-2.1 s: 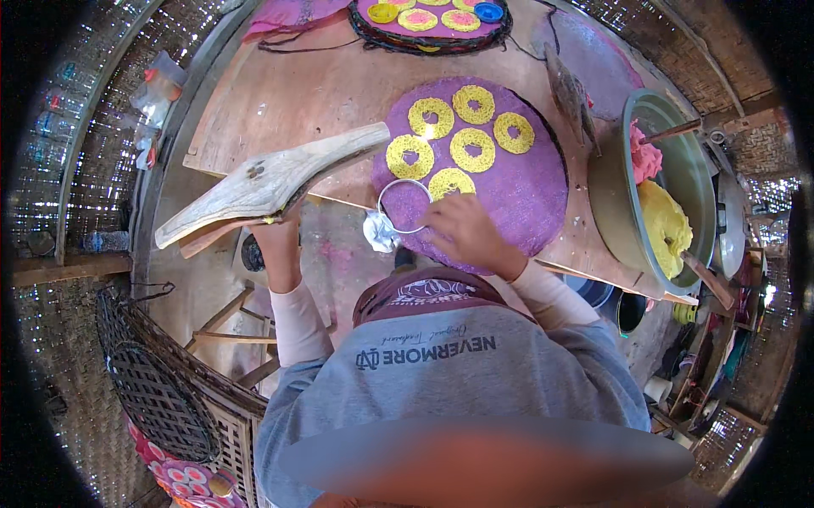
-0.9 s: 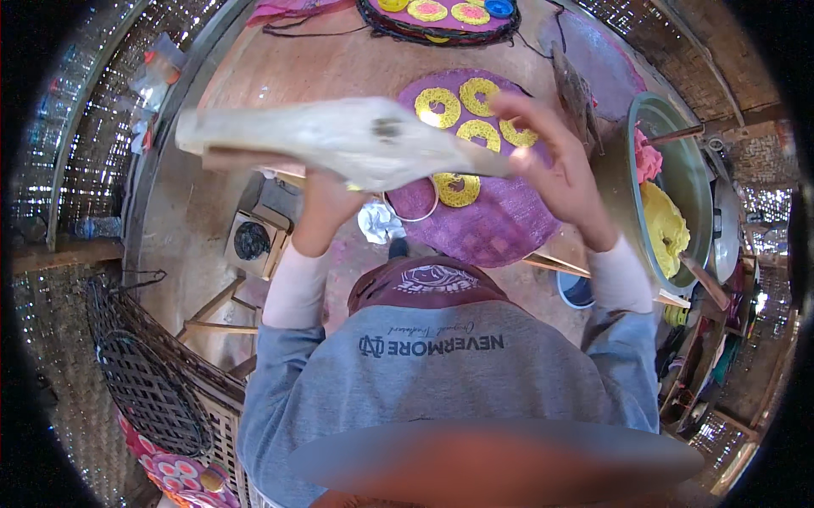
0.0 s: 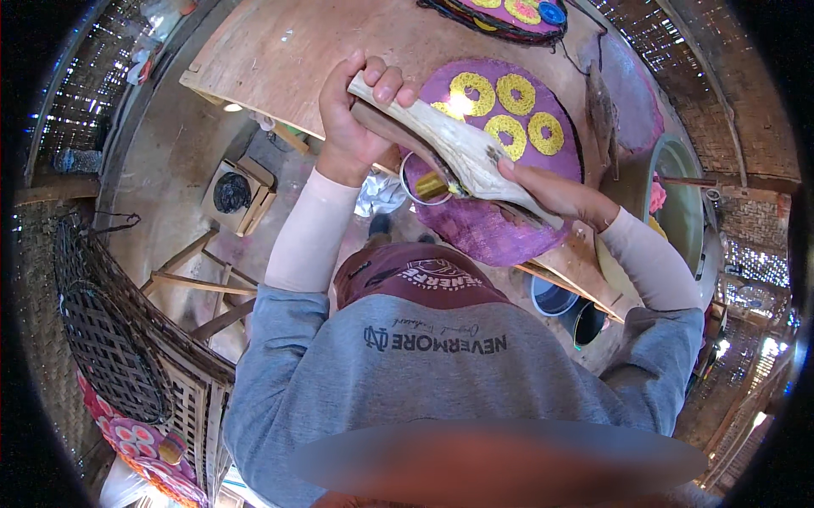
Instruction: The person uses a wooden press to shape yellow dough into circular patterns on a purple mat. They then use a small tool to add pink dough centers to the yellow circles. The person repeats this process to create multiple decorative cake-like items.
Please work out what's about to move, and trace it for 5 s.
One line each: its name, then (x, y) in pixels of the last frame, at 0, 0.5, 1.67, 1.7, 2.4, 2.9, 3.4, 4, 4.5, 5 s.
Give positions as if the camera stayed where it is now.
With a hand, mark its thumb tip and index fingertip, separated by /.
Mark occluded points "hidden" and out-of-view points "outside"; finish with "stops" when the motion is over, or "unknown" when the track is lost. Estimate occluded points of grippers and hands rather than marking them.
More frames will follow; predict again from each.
pale wooden press handle with white plunger: (460, 149) (442, 148) (445, 125) (445, 126) (428, 90) (637, 178) (702, 241) (654, 128) (569, 35) (648, 106)
dark wooden press body with brass barrel: (439, 175) (429, 173) (425, 145) (426, 146) (395, 131) (505, 164) (597, 240) (596, 159) (494, 90) (630, 147)
wooden-handled knife for yellow dough: (688, 318) (688, 318) (688, 318) (688, 318) (688, 318) (688, 318) (693, 327) (698, 339) (687, 312) (682, 320)
left hand: (352, 53)/(359, 82) (343, 60)/(348, 90) (405, 111)/(416, 116) (410, 126)/(417, 127) (491, 150)/(495, 101) (494, 195)/(547, 157) (606, 261)/(631, 231) (621, 112)/(651, 97) (529, 33)/(528, 6) (650, 108)/(653, 73)
right hand: (498, 159)/(483, 196) (485, 160)/(481, 201) (492, 153)/(503, 181) (493, 152)/(502, 181) (526, 138)/(551, 122) (643, 151)/(676, 103) (743, 314)/(737, 303) (672, 302)/(671, 303) (672, 328)/(670, 328) (662, 335)/(662, 339)

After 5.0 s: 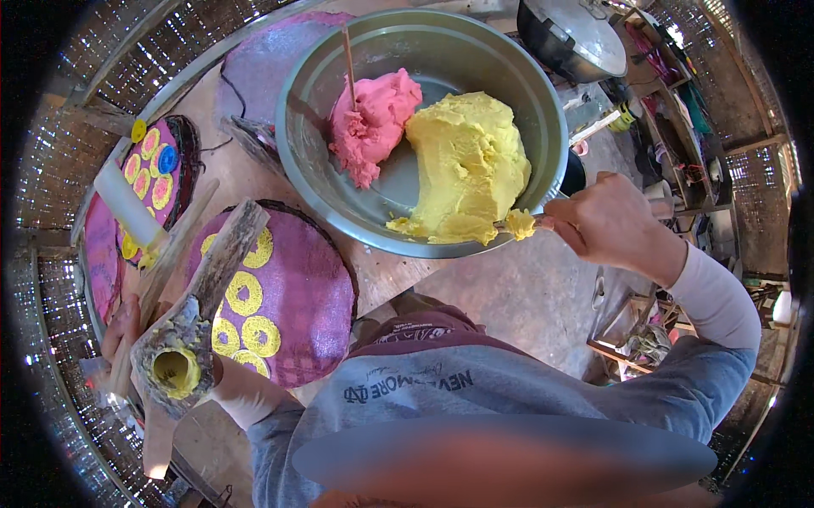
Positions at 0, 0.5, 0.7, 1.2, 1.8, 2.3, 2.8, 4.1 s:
pale wooden press handle with white plunger: (159, 260) (184, 238) (213, 203) (185, 215) (122, 222) (130, 209) (124, 234) (202, 432)
dark wooden press body with brass barrel: (175, 364) (211, 317) (257, 260) (249, 247) (167, 266) (190, 238) (101, 335) (195, 404)
wooden-handled knife for yellow dough: (528, 225) (492, 230) (485, 203) (385, 246) (302, 265) (289, 261) (533, 159) (519, 172)
scoop of yellow dough: (430, 227) (422, 229) (389, 197) (283, 208) (195, 200) (213, 176) (104, 285) hidden
left hand: (146, 311)/(118, 307) (198, 266)/(176, 253) (245, 242)/(233, 231) (258, 241)/(223, 225) (192, 249)/(149, 240) (201, 223)/(173, 215) (112, 310)/(96, 306) (225, 415)/(197, 394)
right hand: (557, 225)/(567, 222) (526, 235)/(537, 232) (529, 224)/(531, 207) (347, 280)/(314, 255) (366, 285)/(350, 260) (341, 288)/(330, 259) (538, 161)/(549, 157) (217, 453)/(174, 396)

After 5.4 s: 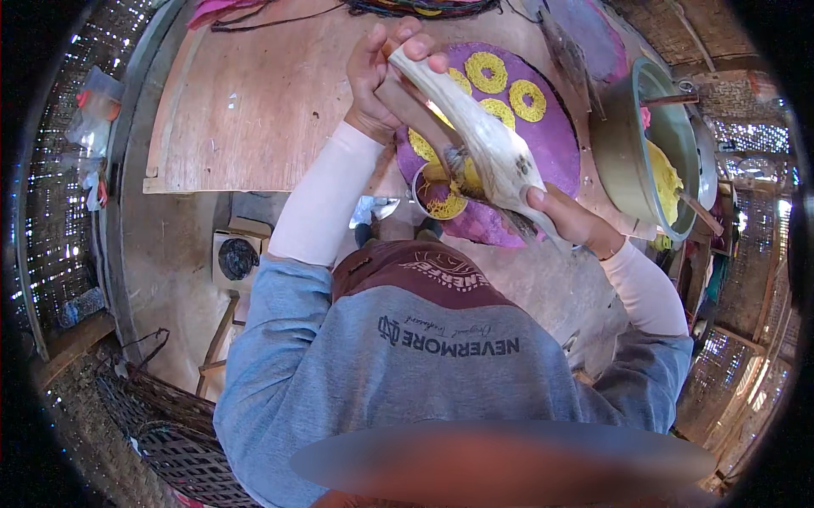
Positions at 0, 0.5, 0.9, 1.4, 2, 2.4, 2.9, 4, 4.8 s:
pale wooden press handle with white plunger: (490, 146) (490, 159) (525, 166) (520, 150) (469, 116) (292, 70) (268, 78) (270, 68) (255, 53)
dark wooden press body with brass barrel: (455, 168) (462, 183) (484, 187) (482, 165) (425, 137) (279, 116) (266, 124) (266, 116) (266, 103)
small round ring mold: (440, 190) (440, 190) (440, 190) (440, 190) (440, 190) (440, 190) (440, 190) (443, 188) (505, 212)
left hand: (366, 27)/(397, 33) (371, 52)/(405, 60) (435, 61)/(471, 74) (423, 192)/(417, 188) (452, 158)/(452, 107) (318, 109)/(298, 85) (302, 123)/(286, 106) (298, 120)/(288, 98) (290, 100)/(286, 98)
right hand: (529, 189)/(501, 199) (531, 193)/(516, 234) (564, 228)/(525, 233) (544, 207)/(510, 214) (543, 200)/(489, 203) (445, 200)/(439, 165) (446, 191)/(438, 156) (436, 221)/(459, 152) (485, 229)/(533, 186)

